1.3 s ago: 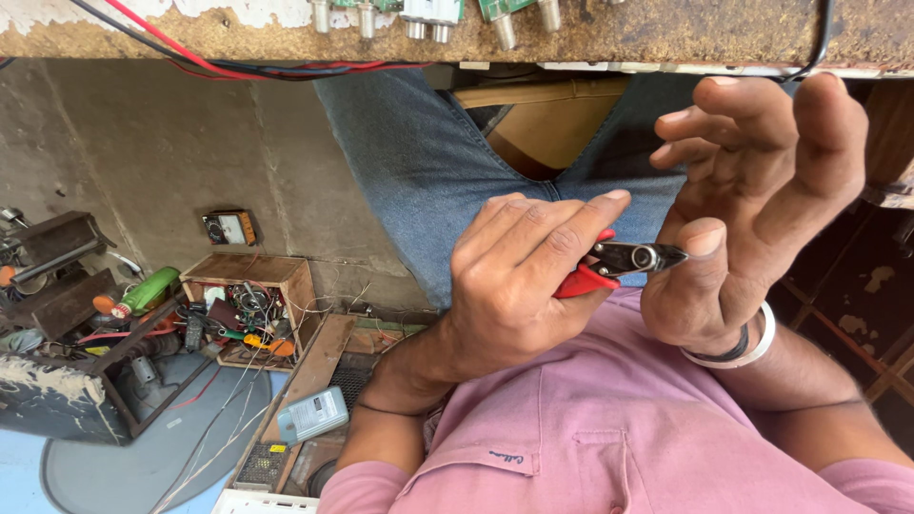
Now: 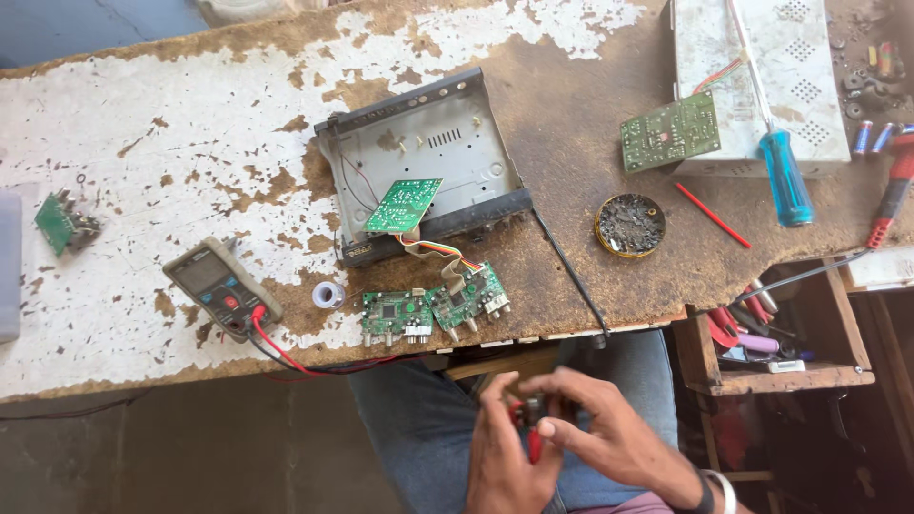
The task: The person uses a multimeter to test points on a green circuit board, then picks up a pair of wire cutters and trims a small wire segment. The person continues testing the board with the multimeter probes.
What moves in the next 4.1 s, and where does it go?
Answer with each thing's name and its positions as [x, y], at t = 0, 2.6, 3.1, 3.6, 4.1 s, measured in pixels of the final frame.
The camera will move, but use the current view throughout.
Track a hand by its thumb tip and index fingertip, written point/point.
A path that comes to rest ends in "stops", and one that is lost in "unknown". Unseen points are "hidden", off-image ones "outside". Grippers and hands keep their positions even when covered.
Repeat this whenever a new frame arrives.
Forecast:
red multimeter probe with lead: hidden hidden [455, 403] [461, 393] [442, 372]
left hand: [560, 438]/[510, 375] [389, 347]/[379, 340] [392, 400]/[423, 391] [440, 371]/[436, 337] [439, 376]/[458, 372]
right hand: [535, 429]/[523, 388] [614, 364]/[607, 371] [472, 410]/[462, 381] [471, 420]/[452, 413] [479, 399]/[462, 350]

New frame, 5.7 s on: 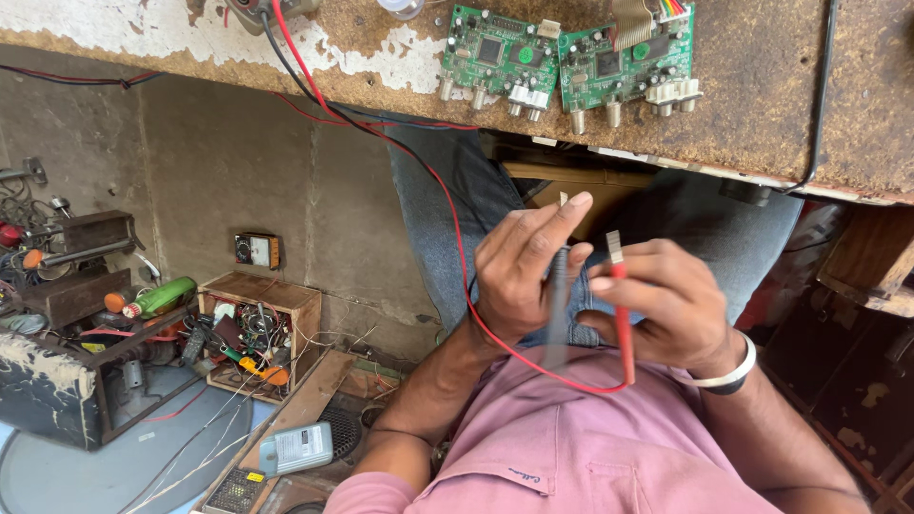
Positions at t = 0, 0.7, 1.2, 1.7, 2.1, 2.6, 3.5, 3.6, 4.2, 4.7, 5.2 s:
red multimeter probe with lead: [621, 307] [676, 203] [667, 205] [668, 201] [670, 198] [666, 197] [672, 193] [670, 193] stops
black multimeter probe with lead: [558, 293] [545, 264] [490, 241] [500, 237] [499, 238] [510, 235] [516, 146] [514, 128] [491, 120] [489, 108] [505, 138]
left hand: [590, 243]/[576, 196] [589, 268]/[586, 260] [492, 260]/[485, 235] [499, 222]/[505, 205] [503, 223]/[489, 216] [496, 247]/[507, 177] [570, 120]/[570, 74] [566, 104]/[569, 66] [532, 86]/[538, 61] [541, 86]/[546, 56] [557, 98]/[554, 73]
right hand: [583, 311]/[600, 278] [634, 159]/[670, 152] [630, 156]/[671, 154] [628, 151]/[674, 155] [642, 150]/[675, 155] [641, 141]/[672, 156] [639, 141]/[677, 146] [640, 137]/[675, 149] [652, 150]/[673, 150] stops

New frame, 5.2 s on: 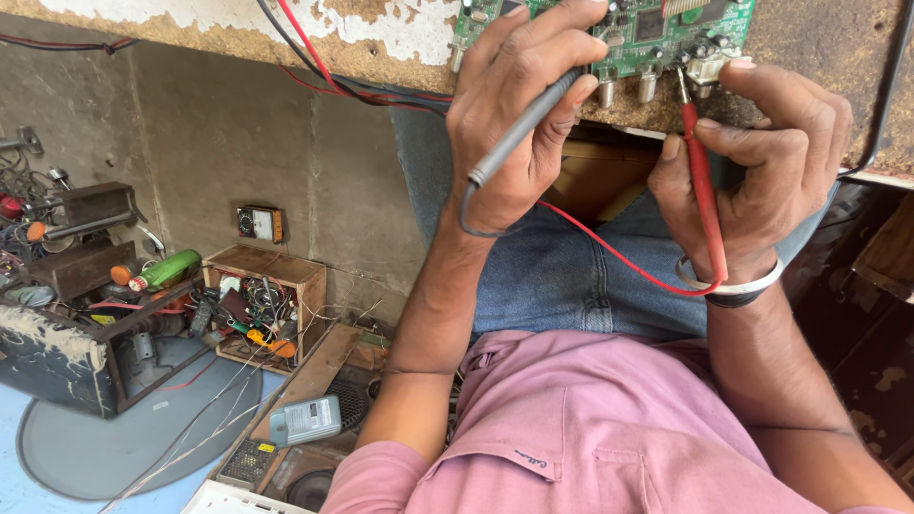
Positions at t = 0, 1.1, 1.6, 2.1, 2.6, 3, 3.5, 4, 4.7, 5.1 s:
left hand: [593, 76]/[592, 45] [591, 79]/[589, 43] [586, 78]/[586, 45] [576, 69]/[577, 41] [580, 66]/[575, 35] [582, 67]/[576, 36] [578, 77]/[572, 49] [577, 78]/[572, 48] [584, 81]/[578, 54] [584, 77]/[583, 47]
right hand: [695, 139]/[717, 140] [685, 145]/[712, 148] [695, 140]/[714, 143] [684, 129]/[713, 142] [688, 129]/[710, 138] [674, 135]/[709, 140] [672, 148]/[708, 152] [676, 150]/[703, 149] [668, 139]/[702, 147] [672, 131]/[704, 143]

